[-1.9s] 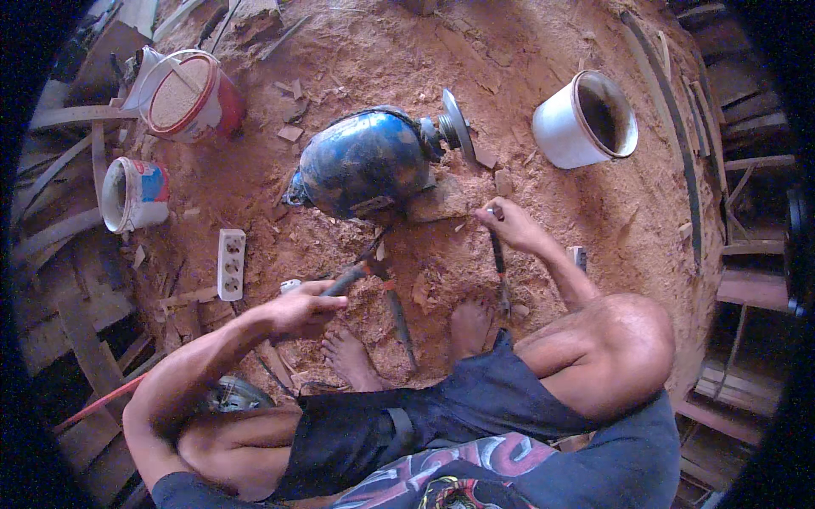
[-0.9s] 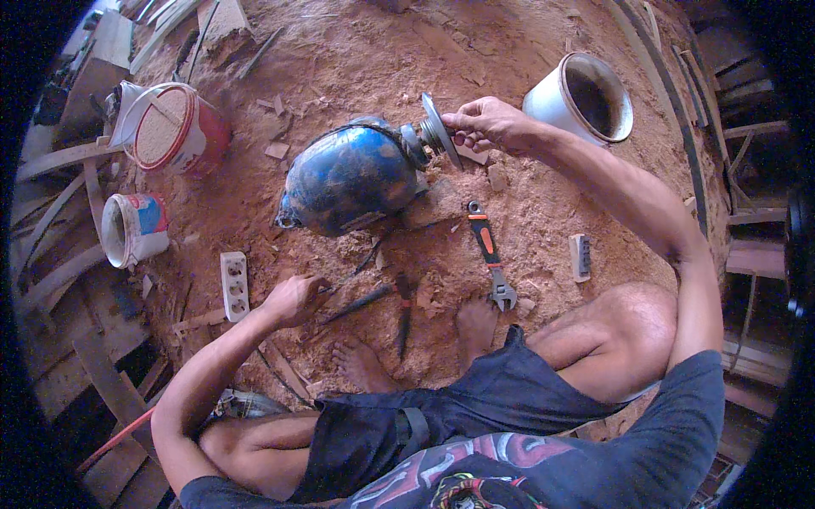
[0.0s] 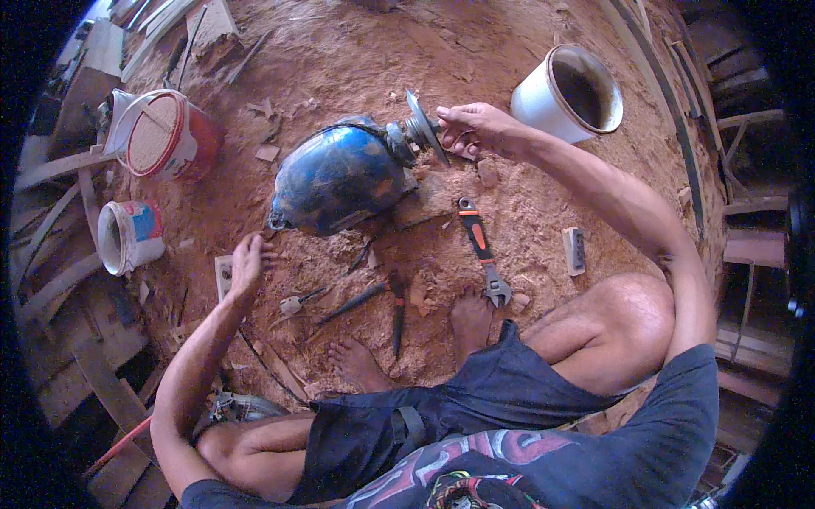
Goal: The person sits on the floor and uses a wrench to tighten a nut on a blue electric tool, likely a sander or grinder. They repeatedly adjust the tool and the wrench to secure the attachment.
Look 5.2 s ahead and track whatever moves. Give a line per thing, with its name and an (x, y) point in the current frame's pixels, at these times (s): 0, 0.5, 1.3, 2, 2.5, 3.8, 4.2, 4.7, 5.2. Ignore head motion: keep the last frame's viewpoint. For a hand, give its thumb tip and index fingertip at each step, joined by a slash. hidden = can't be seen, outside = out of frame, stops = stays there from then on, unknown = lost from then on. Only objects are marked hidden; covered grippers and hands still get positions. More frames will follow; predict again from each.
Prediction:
adjustable wrench with orange and black handle: (483, 252) (483, 252) (483, 252) (483, 252) (483, 252) (545, 246) (512, 200) (489, 184) (483, 183)
long black pincer pliers: (379, 303) (379, 303) (379, 303) (379, 303) (379, 303) (391, 318) (303, 306) (300, 288) (288, 265)
left hand: (260, 236)/(268, 235) (241, 213)/(260, 218) (270, 223)/(272, 215) (274, 221)/(275, 211) (243, 213)/(267, 219) (374, 333)/(359, 338) (298, 349)/(309, 346) (293, 320)/(316, 301) (289, 305)/(307, 271)
right hand: (441, 116)/(441, 131) (449, 135)/(455, 128) (435, 117)/(436, 127) (430, 119)/(436, 125) (455, 135)/(451, 119) (569, 265)/(565, 254) (526, 228)/(514, 229) (497, 215)/(498, 220) (492, 216)/(491, 219)

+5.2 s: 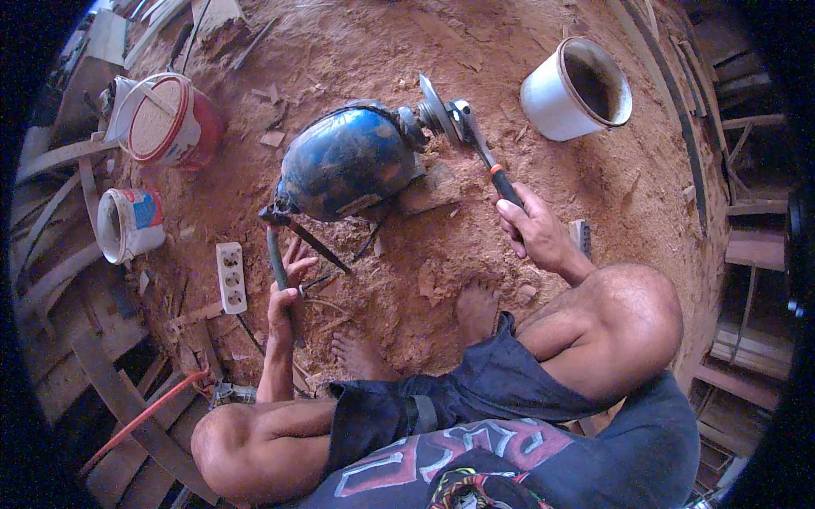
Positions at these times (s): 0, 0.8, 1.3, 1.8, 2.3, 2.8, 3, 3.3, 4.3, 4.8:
long black pincer pliers: (290, 252) (276, 256) (279, 267) (277, 262) (300, 253) (293, 260) (285, 260) (281, 258) (282, 261) (290, 262)
left hand: (292, 293)/(310, 258) (283, 281)/(297, 283) (285, 267)/(285, 289) (288, 262)/(290, 284) (311, 266)/(320, 273) (290, 257)/(303, 269) (281, 256)/(291, 265) (273, 250)/(285, 261) (272, 247)/(286, 266) (282, 254)/(294, 268)

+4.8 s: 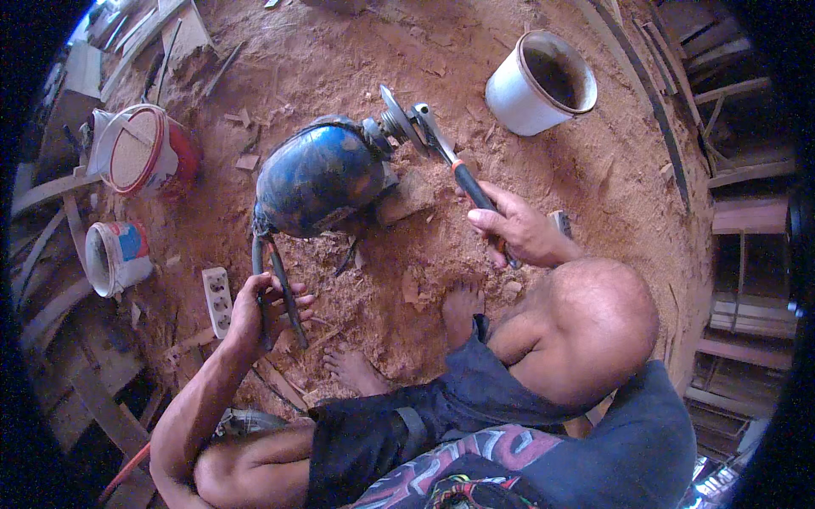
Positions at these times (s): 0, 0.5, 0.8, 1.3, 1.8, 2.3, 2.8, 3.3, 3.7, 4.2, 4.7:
adjustable wrench with orange and black handle: (458, 167) (451, 156) (450, 161) (451, 161) (447, 167) (485, 176) (484, 204) stops
long black pincer pliers: (273, 281) (282, 282) (277, 279) (275, 278) (269, 280) (279, 275) (289, 289) stops
left hand: (265, 274)/(278, 287) (281, 280)/(290, 290) (289, 284)/(293, 288) (290, 292)/(291, 287) (284, 292)/(284, 288) (286, 305)/(287, 290) (256, 238)/(237, 222) (255, 218)/(260, 212) (266, 220)/(268, 227) (272, 223)/(273, 231) (272, 224)/(271, 232)
right hand: (472, 217)/(461, 200) (468, 193)/(473, 199) (461, 204)/(460, 199) (467, 205)/(466, 193) (462, 214)/(460, 195) (482, 210)/(486, 192) (476, 154)/(475, 137) (407, 109)/(410, 121) stops

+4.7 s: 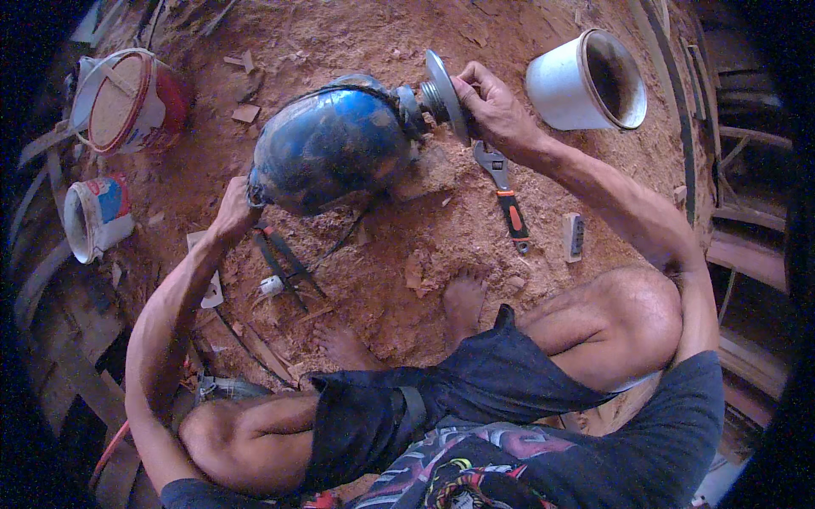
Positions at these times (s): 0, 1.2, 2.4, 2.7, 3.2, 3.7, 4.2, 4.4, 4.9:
adjustable wrench with orange and black handle: (506, 195) (506, 195) (505, 204) (490, 192) (514, 183) (509, 183) (509, 184) (510, 183) (514, 172)
left hand: (269, 189)/(267, 197) (265, 183)/(266, 190) (242, 191)/(260, 202) (228, 181)/(255, 196) (239, 183)/(245, 178) (253, 191)/(253, 182) (226, 172)/(248, 207) (226, 173)/(247, 208) (253, 178)/(263, 184)
right hand: (452, 80)/(454, 95) (452, 77)/(452, 104) (514, 178)/(516, 158) (481, 204)/(500, 186) (502, 200)/(513, 183) (500, 201)/(505, 185) (501, 200)/(505, 183) (500, 199)/(505, 183) (492, 184)/(490, 182)

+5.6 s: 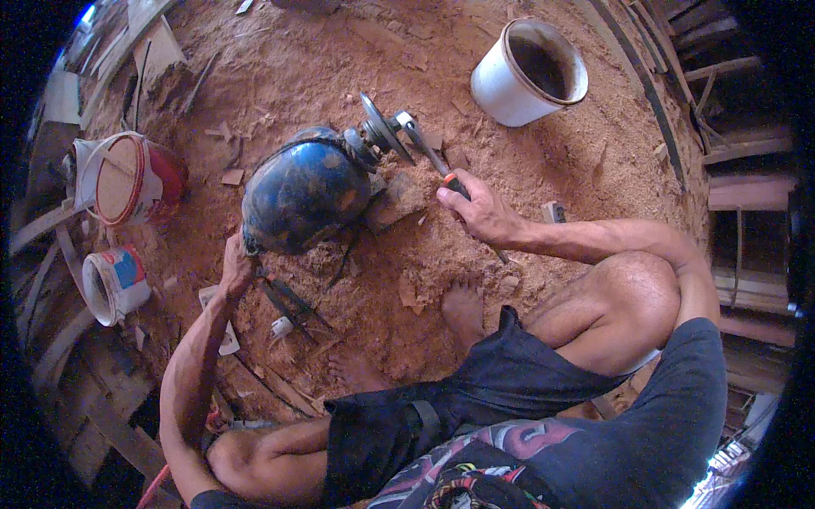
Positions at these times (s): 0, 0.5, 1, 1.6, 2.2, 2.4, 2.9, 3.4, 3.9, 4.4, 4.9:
adjustable wrench with orange and black handle: (448, 178) (445, 174) (442, 175) (441, 175) (457, 171) (471, 185) (464, 204) stops
left hand: (262, 231)/(267, 241) (263, 244)/(267, 248) (261, 231)/(261, 238) (263, 240)/(262, 247) (262, 233)/(268, 243) (251, 230)/(261, 235) (249, 248)/(252, 237) (249, 246)/(255, 238) (248, 246)/(253, 237) (247, 245)/(251, 243) (233, 236)/(252, 243)
right hand: (443, 192)/(448, 191) (438, 186)/(443, 190) (433, 187)/(441, 189) (438, 189)/(446, 188) (450, 188)/(458, 180) (464, 199)/(474, 189) (406, 126)/(397, 111) (402, 123)/(398, 118) stops

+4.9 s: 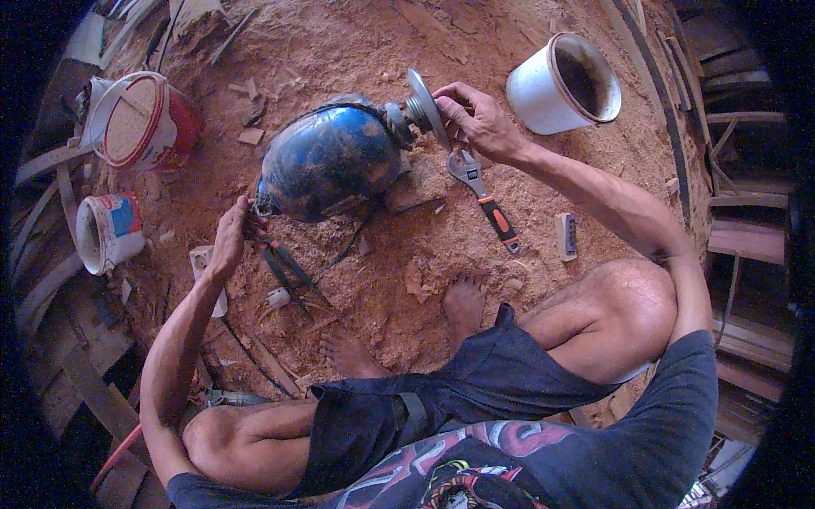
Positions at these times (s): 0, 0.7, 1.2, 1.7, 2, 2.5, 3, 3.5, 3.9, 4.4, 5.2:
left hand: (241, 197)/(260, 207) (257, 208)/(260, 199) (255, 209)/(259, 201) (256, 209)/(259, 203) (258, 210)/(258, 205) (259, 209)/(258, 205) (253, 209)/(257, 204) (244, 197)/(260, 201) (256, 207)/(262, 203) stops
right hand: (441, 103)/(436, 104) (438, 105)/(434, 104) (437, 106)/(434, 106) (434, 104)/(435, 111) (432, 101)/(441, 111) (432, 96)/(445, 111) (455, 89)/(448, 109) (454, 93)/(451, 110) (444, 92)/(440, 100) (436, 97)/(435, 98) (435, 99)/(430, 99)

